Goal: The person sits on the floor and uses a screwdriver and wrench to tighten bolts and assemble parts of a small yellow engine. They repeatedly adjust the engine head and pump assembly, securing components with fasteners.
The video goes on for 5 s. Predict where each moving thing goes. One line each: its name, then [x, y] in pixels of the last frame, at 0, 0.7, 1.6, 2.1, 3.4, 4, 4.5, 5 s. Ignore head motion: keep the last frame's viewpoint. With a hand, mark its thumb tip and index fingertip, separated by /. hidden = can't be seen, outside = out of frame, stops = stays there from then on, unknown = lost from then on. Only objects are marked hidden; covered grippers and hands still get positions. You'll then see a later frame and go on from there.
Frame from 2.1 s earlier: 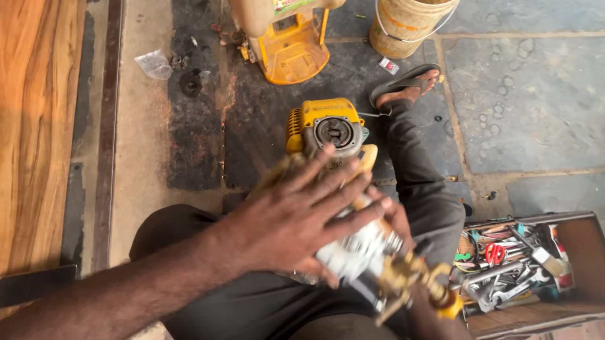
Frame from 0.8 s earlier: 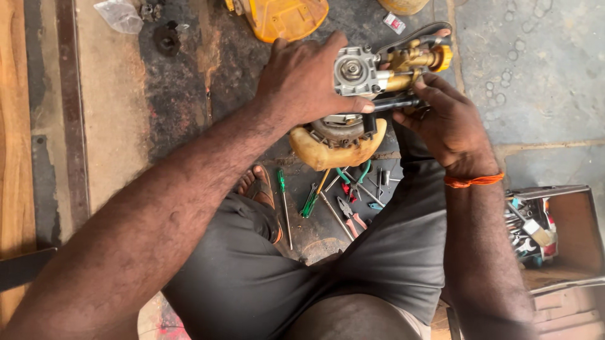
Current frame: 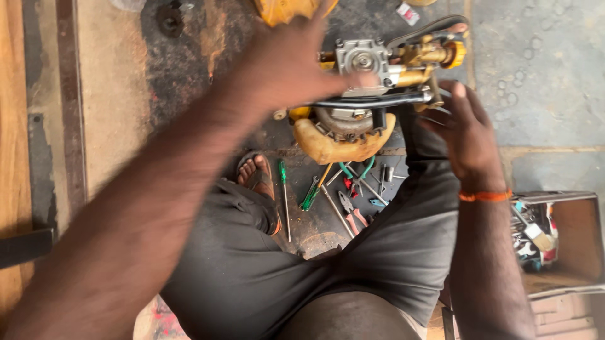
dark metal bracket plate: hidden hidden hidden [197, 209] [194, 218] [197, 223] [196, 220] [163, 231]
left hand: [360, 82]/[317, 10] outside/[261, 288] [204, 208]/[201, 198] [200, 201]/[192, 198] [192, 215]/[186, 211] [257, 201]/[246, 193] [199, 217]/[196, 221] [163, 230]/[161, 233]
right hand: [457, 93]/[441, 86] [392, 200]/[397, 188] [457, 169]/[462, 164] [462, 169]/[472, 164] [458, 172]/[466, 169] [453, 166]/[463, 164] [451, 166]/[461, 164] [444, 166]/[453, 163]

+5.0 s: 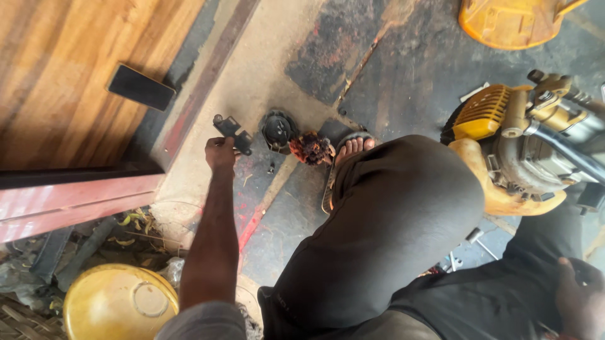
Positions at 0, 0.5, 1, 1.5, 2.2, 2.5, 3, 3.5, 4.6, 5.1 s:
dark metal bracket plate: [233, 134] [340, 11] [496, 192] [457, 208] [462, 237] [485, 211] [486, 197] [454, 243] [491, 207] [491, 203]
left hand: [233, 133]/[229, 135] [318, 25]/[315, 16] [482, 197]/[479, 182] [371, 136]/[367, 127] [314, 97]/[301, 74] [473, 223]/[480, 176] [469, 196]/[463, 179] [458, 299]/[458, 267] [457, 197]/[457, 187] [464, 194]/[464, 178]
right hand: [562, 257]/[571, 261] [499, 254]/[479, 222] [470, 222]/[475, 202] [466, 225]/[466, 218] [490, 230]/[493, 226] [504, 208]/[498, 210] [527, 213]/[507, 205] [467, 261]/[466, 236] [497, 228]/[535, 214] [503, 219]/[530, 213]

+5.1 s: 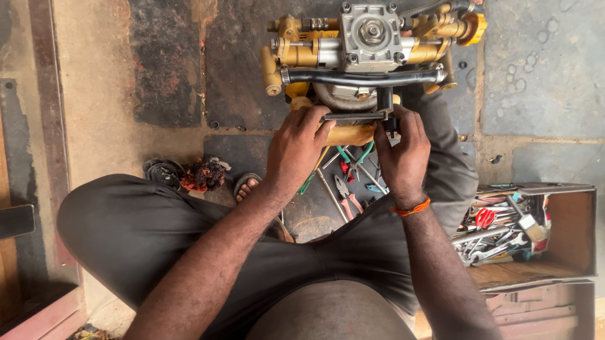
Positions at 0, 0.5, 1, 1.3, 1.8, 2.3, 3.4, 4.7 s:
dark metal bracket plate: [355, 117] [396, 103] [404, 111] [397, 118] [376, 118] [360, 120] [350, 121] [347, 122]
small metal bolt: hidden hidden hidden hidden hidden hidden [334, 138] [357, 137]
left hand: [336, 123]/[326, 109] [81, 201]/[80, 199] [201, 208]/[186, 207] [192, 212]/[181, 208] [192, 220]/[181, 216] [135, 208]/[136, 198] [330, 133]/[341, 135] [332, 140]/[325, 123]
right hand: [378, 125]/[391, 105] [428, 111]/[424, 101] [424, 121]/[429, 104] [406, 130]/[415, 112] [393, 128]/[407, 116] [382, 126]/[393, 108] [374, 130]/[399, 126] [354, 145]/[366, 139]

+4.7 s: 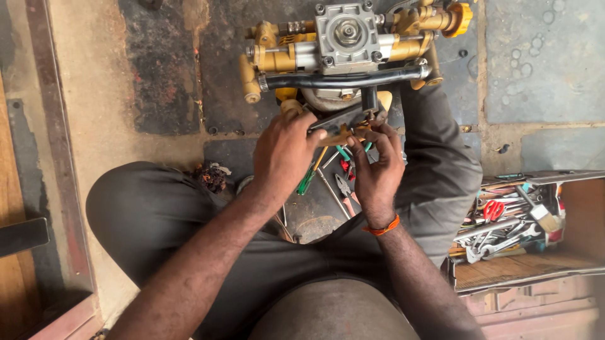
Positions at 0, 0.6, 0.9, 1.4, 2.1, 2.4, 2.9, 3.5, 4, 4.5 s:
dark metal bracket plate: [340, 117] [347, 120] [350, 120] [352, 120] [353, 121] [354, 121] [355, 121] [356, 119] [358, 119] [359, 123]
small metal bolt: [351, 132] [359, 128] [359, 126] [362, 126] [365, 126] [366, 126] [369, 125] [368, 126] hidden hidden
left hand: [325, 136]/[317, 119] [324, 134]/[313, 122] [327, 134]/[317, 122] [331, 131]/[317, 117] [331, 130]/[317, 118] [332, 130]/[318, 118] [333, 131]/[318, 117] [335, 129]/[321, 118] [338, 130]/[325, 117] [338, 133]/[326, 119]
right hand: [349, 141]/[361, 134] [356, 135]/[365, 132] [358, 131]/[362, 131] [361, 130]/[365, 134] [363, 128]/[356, 137] [365, 129]/[364, 134] [369, 128]/[364, 135] [370, 130]/[364, 134] stops

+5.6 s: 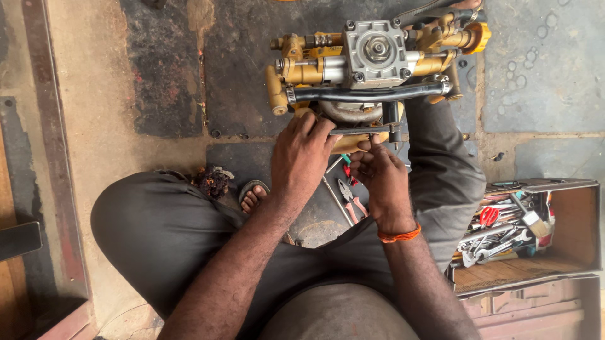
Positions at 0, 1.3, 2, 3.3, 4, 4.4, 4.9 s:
small metal bolt: hidden hidden hidden [327, 174] [345, 143] [343, 138] [341, 138]
right hand: [379, 141]/[361, 147] [376, 137]/[365, 143] [382, 137]/[366, 147] [346, 176]/[333, 169] [348, 151]/[346, 146] [342, 145]/[345, 143] [342, 145]/[346, 142]

